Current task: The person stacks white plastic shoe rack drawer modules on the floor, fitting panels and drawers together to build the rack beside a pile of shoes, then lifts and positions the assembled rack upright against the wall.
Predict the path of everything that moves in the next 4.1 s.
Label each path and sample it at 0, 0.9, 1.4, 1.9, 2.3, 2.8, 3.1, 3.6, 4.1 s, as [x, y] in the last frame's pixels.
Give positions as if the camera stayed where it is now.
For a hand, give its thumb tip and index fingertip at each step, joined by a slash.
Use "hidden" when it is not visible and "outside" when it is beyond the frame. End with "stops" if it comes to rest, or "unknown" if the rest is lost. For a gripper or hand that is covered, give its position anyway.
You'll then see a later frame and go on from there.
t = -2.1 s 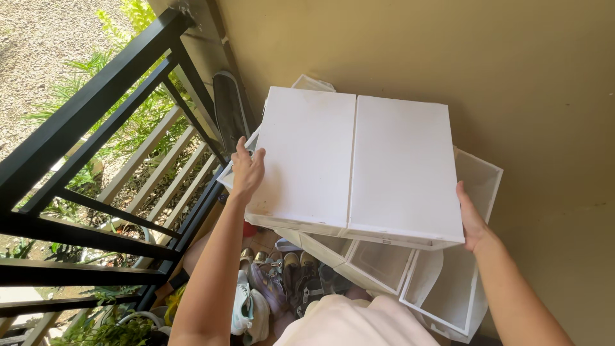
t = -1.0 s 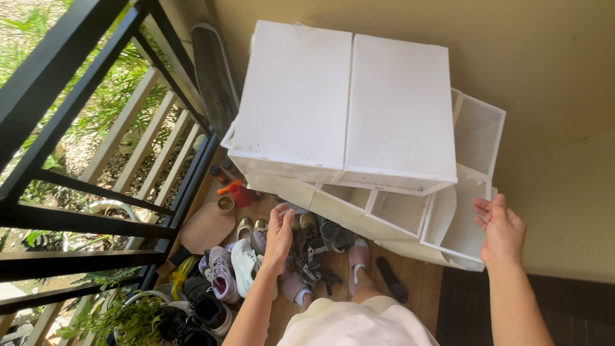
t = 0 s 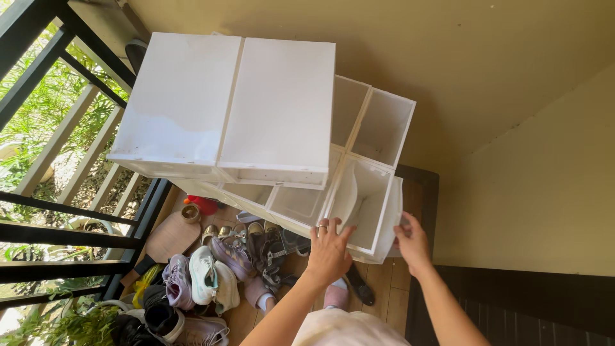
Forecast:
left hand: [347, 252]/[351, 230] [369, 219]/[370, 211] [350, 235]/[348, 215] [335, 217]/[317, 214] [322, 213]/[313, 210] [315, 213]/[308, 213] [315, 216]/[302, 218] [319, 230]/[310, 242] [319, 237]/[313, 240]
right hand: [392, 222]/[398, 207] [371, 216]/[375, 197] [371, 213]/[377, 196] [367, 214]/[371, 195] [397, 166]/[396, 162] [323, 169]/[324, 170] [321, 171]/[319, 168] [321, 174]/[320, 173] [325, 176]/[327, 169]

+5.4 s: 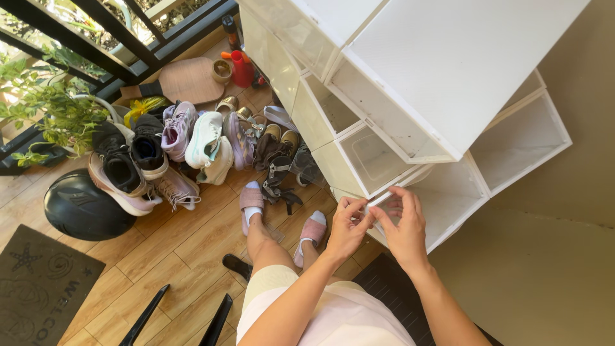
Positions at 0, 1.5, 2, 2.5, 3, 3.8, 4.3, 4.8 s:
white multi-compartment shoe rack: [389, 154] [384, 152] [388, 155] [384, 154] [383, 153] [383, 153] [386, 148] [421, 144]
left hand: [374, 214]/[371, 202] [371, 209]/[377, 201] [368, 206]/[372, 201] [368, 205]/[371, 202] [366, 206]/[368, 203] [365, 207]/[367, 204] [368, 211]/[371, 204] [414, 189]/[429, 172]
right hand: [374, 208]/[393, 186] [374, 220]/[381, 193] [377, 220]/[380, 200] [378, 216]/[380, 198] [379, 217]/[379, 197] [377, 199]/[382, 195] [386, 189]/[415, 172] [393, 192]/[434, 165]

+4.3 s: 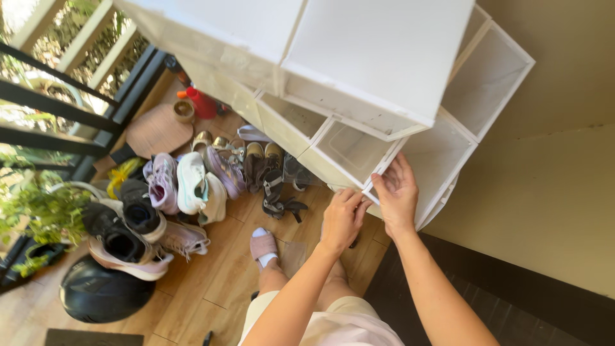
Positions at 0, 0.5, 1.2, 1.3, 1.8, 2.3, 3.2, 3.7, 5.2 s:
white multi-compartment shoe rack: [360, 136] [392, 121] [399, 119] [397, 120] [385, 120] [384, 121] [382, 119] [375, 124] [376, 125]
left hand: [366, 202]/[366, 195] [401, 166]/[408, 145] [402, 162]/[405, 147] [401, 162]/[405, 148] [400, 167]/[401, 145] [398, 166]/[399, 159] [387, 187]/[375, 175] [373, 203]/[364, 191] [386, 204]/[376, 200]
right hand: [374, 175]/[396, 149] [382, 176]/[412, 134] [419, 138]/[409, 135] [413, 133]/[409, 132] [410, 131]/[411, 133] [412, 132]/[413, 134] [409, 131]/[410, 135] [391, 155]/[395, 150] [427, 233]/[430, 218]

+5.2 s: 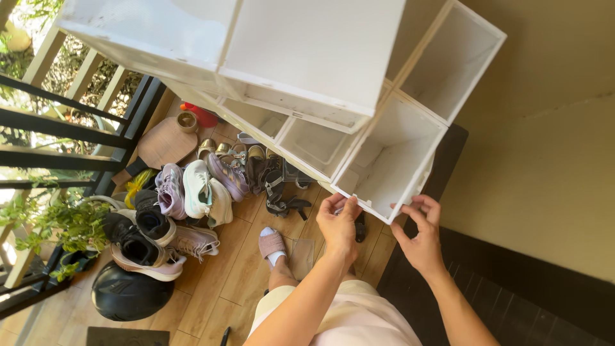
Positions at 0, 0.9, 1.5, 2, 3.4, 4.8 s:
white multi-compartment shoe rack: [336, 120] [347, 117] [345, 116] [346, 115] [367, 111] [363, 100]
left hand: [352, 197]/[345, 194] [357, 213]/[374, 202] [382, 223]/[388, 216] [382, 222]/[384, 213] [390, 223]/[388, 212] [406, 212]/[403, 188]
right hand: [395, 224]/[396, 208] [386, 221]/[399, 216] [385, 221]/[393, 217] [384, 222]/[391, 219] [392, 225]/[398, 218] [417, 195]/[418, 182]

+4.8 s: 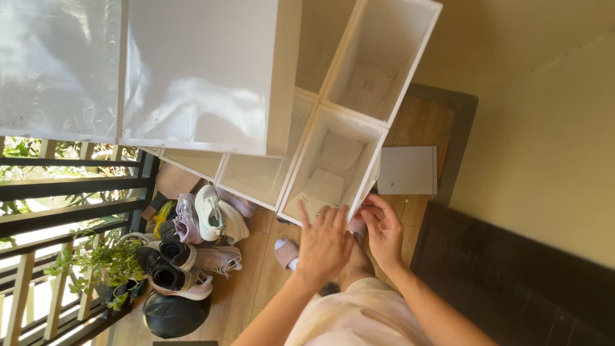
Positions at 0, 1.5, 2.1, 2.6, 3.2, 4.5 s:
white multi-compartment shoe rack: [283, 125] [285, 127] [285, 127] [280, 131] [276, 136] [280, 133]
left hand: [349, 234]/[343, 208] [366, 193]/[356, 192] [356, 205]/[351, 197] [356, 202]/[351, 201] [344, 222]/[340, 220] [362, 188]/[359, 183]
right hand: [365, 211]/[366, 195] [374, 170]/[372, 166] [361, 185]/[375, 165] [364, 194]/[357, 185] [364, 190]/[356, 188] [365, 162]/[370, 148]

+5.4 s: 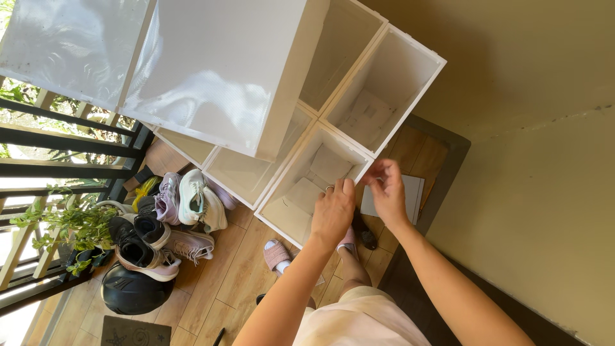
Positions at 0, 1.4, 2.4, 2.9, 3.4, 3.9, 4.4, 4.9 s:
white multi-compartment shoe rack: [283, 130] [288, 124] [271, 134] [278, 135] [365, 117] stops
clear plastic door panel: [281, 269] [281, 269] [281, 269] [281, 269] [281, 269] [281, 269] [254, 254] [171, 287]
left hand: [347, 197]/[346, 192] [357, 196]/[346, 175] [255, 204]/[233, 202] [260, 194]/[225, 194] [226, 258]/[224, 258] [246, 264]/[245, 262] [244, 254]/[245, 252] [211, 271]/[225, 266]
right hand: [363, 170]/[370, 162] [370, 153]/[375, 153] [353, 158]/[371, 144] [356, 147]/[374, 139] [350, 216]/[348, 220] [270, 268]/[260, 257] [263, 248]/[259, 245] [214, 278]/[203, 279]

